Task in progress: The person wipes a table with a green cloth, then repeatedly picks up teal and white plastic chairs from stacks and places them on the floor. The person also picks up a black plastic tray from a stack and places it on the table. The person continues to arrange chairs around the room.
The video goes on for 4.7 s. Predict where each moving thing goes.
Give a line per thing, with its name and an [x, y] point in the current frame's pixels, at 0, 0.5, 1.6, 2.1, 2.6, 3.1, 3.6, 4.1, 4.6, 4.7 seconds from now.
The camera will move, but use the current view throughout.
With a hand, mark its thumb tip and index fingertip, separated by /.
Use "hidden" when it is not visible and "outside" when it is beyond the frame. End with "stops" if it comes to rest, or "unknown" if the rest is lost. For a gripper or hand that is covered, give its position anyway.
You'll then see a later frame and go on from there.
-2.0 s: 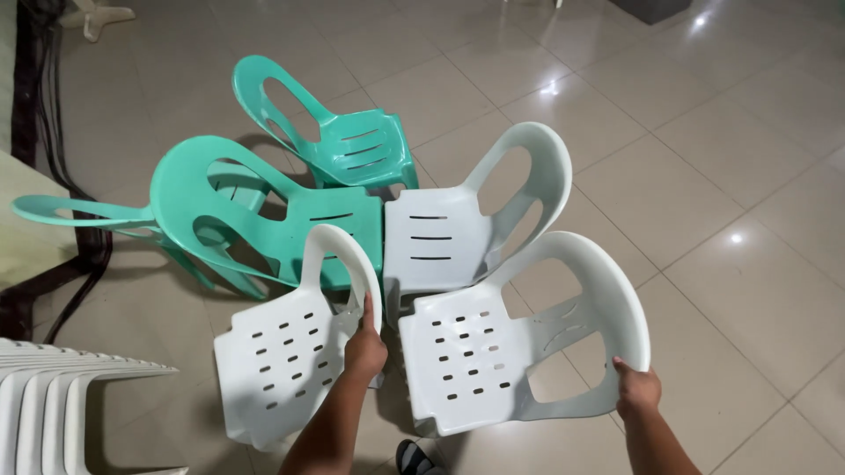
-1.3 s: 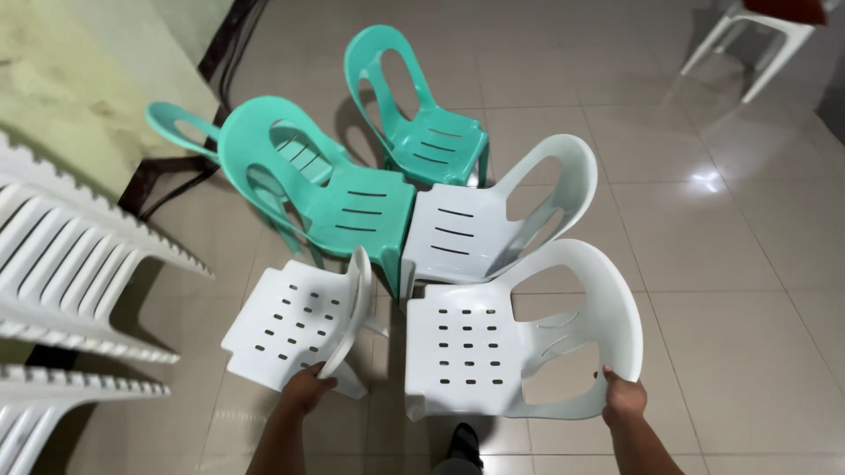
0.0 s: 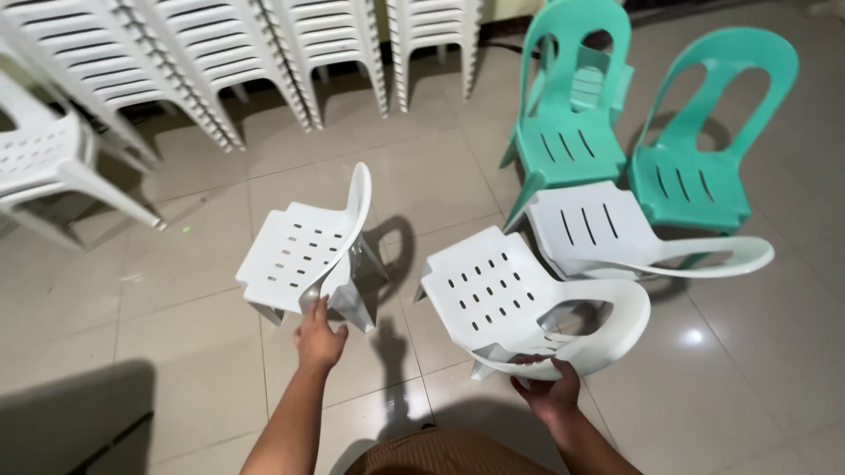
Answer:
white plastic chair with perforated seat: [317, 253] [287, 227] stops
white plastic chair with perforated seat: [528, 303] [500, 303] [484, 311] [491, 330] [559, 459] outside stops
white plastic chair with slotted seat: [614, 235] [614, 235] [637, 210] [617, 214] [645, 258] [665, 327] [662, 340] [646, 357] stops
left hand: [343, 325]/[322, 295] [430, 381]/[423, 359] [555, 356]/[536, 347] [582, 377]/[542, 380] [662, 449]/outside outside [758, 329]/[733, 321] [785, 188]/[763, 173] [719, 146]/[703, 135] [703, 146]/[687, 137]
right hand: [555, 357]/[537, 350] [518, 352]/[504, 353] [624, 254]/[618, 234] [633, 248]/[610, 247] [694, 282]/[671, 286] [764, 349]/[739, 362] [807, 248]/[784, 244] [816, 140]/[797, 135] [746, 104]/[729, 100] [719, 99]/[703, 93]

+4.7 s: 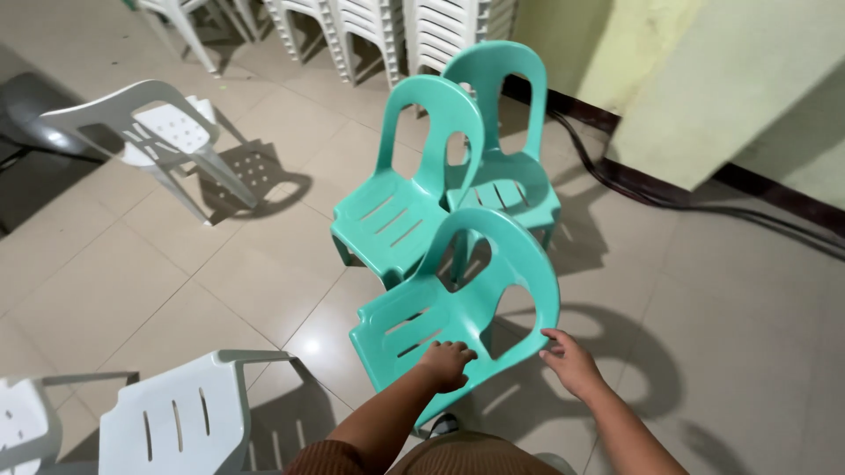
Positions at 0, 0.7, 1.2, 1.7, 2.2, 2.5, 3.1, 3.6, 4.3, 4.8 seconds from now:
teal plastic chair: [446, 314] [414, 304] [426, 314] [463, 351] [471, 354] stops
left hand: [460, 381]/[471, 358] [443, 422]/[419, 406] outside outside outside outside outside outside outside outside/[77, 454]
right hand: [539, 355]/[538, 333] [482, 270]/[497, 270] [505, 313]/[513, 305] [553, 383]/[562, 376] [670, 427]/[666, 424] [662, 462]/[651, 455] outside outside outside/[261, 448] [314, 437]/[325, 392]

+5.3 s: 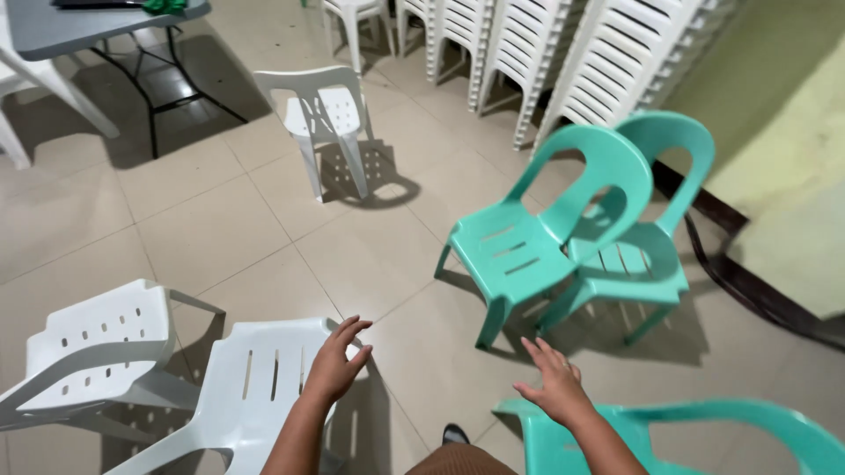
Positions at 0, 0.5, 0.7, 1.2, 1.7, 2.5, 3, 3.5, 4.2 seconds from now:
white plastic chair with perforated seat: [321, 116] [321, 116] [321, 116] [321, 116] [321, 116] [310, 83] [309, 74] [318, 32] outside
left hand: [371, 346]/[368, 320] [348, 245]/[338, 224] [317, 199]/[309, 180] [289, 130]/[282, 115] [281, 82]/[268, 65] [285, 24]/[292, 21] outside outside [279, 9]/[279, 31]
right hand: [518, 385]/[527, 337] [427, 236]/[423, 196] [398, 192]/[395, 155] [359, 130]/[360, 100] [343, 80]/[335, 56] [316, 18]/outside [330, 25]/[328, 16] outside outside

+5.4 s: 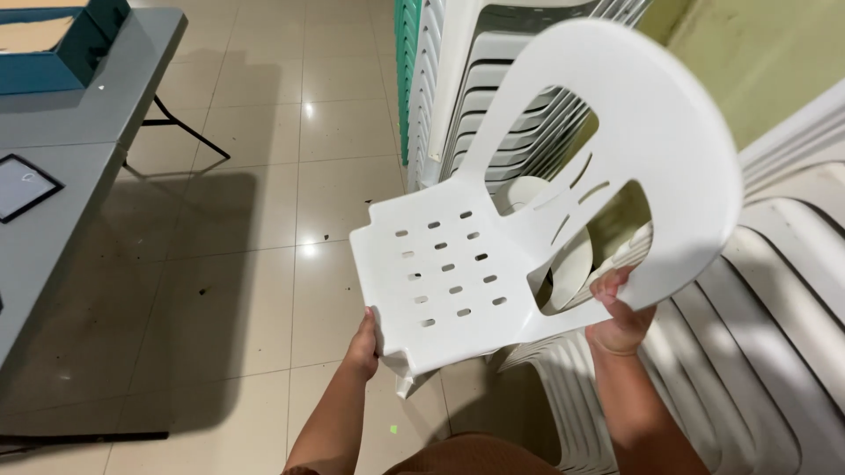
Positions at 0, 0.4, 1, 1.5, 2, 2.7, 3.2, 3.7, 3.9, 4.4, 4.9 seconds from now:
left hand: [373, 308]/[376, 309] [396, 321]/[383, 317] [243, 372]/[226, 347] outside outside outside unknown
right hand: [608, 301]/[619, 283] [563, 291]/[568, 284] [364, 294]/[369, 278] [99, 437]/[93, 423] outside outside outside unknown

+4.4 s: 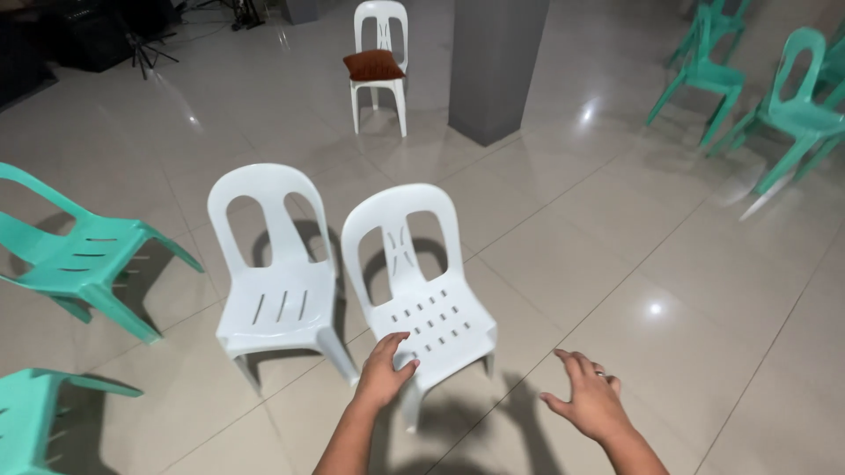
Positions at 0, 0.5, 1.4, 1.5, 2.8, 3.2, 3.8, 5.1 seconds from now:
white plastic chair with perforated seat: [422, 303] [422, 303] [422, 303] [422, 303] [415, 311] [479, 364] outside hidden
left hand: [416, 364]/[407, 334] [431, 301]/[415, 281] [474, 318]/[456, 339] [484, 316]/[469, 336] [468, 233]/[458, 255] [469, 310]/[466, 300] outside unknown
right hand: [544, 398]/[557, 354] [503, 273]/[497, 238] [379, 237]/[350, 232] [375, 237]/[347, 232] [376, 247]/[366, 249] [443, 312]/[437, 324] [449, 406]/[430, 439] unknown

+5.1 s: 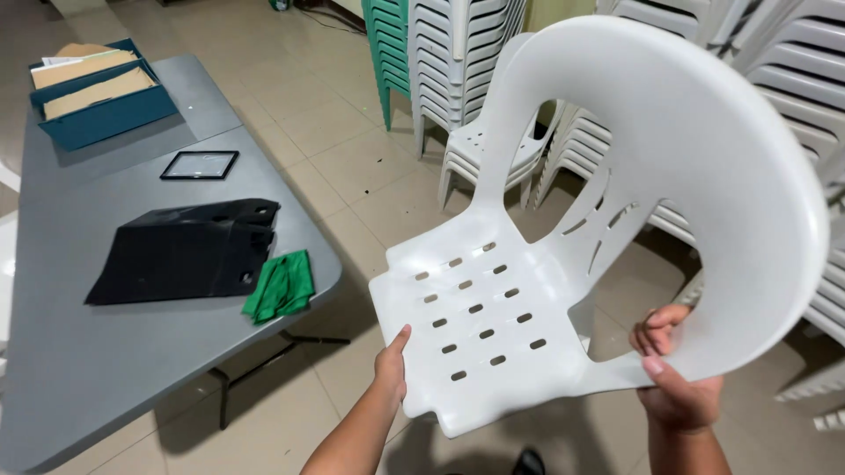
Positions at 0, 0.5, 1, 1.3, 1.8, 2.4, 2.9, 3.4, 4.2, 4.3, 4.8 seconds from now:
white plastic chair with perforated seat: [541, 270] [583, 142] [576, 60] [558, 33] [535, 28] [518, 66] [517, 54] [529, 76] [531, 55] [535, 49] [526, 62]
left hand: [407, 326]/[417, 331] [458, 218]/[457, 229] [468, 137]/[467, 148] [470, 112]/[469, 124] [461, 102]/[459, 113] [469, 98]/[460, 104] [475, 135]/[468, 143] [495, 153]/[484, 169] [490, 115]/[474, 122] [493, 109]/[479, 118] [491, 116]/[475, 121]
right hand: [652, 363]/[657, 324] [715, 144]/[711, 125] [688, 31]/[685, 18] [658, 1]/outside outside [564, 62]/[576, 68] [564, 32]/[568, 32] [589, 56]/[596, 48] [587, 29]/[592, 39] [580, 28]/[585, 38] [543, 65]/[540, 66]

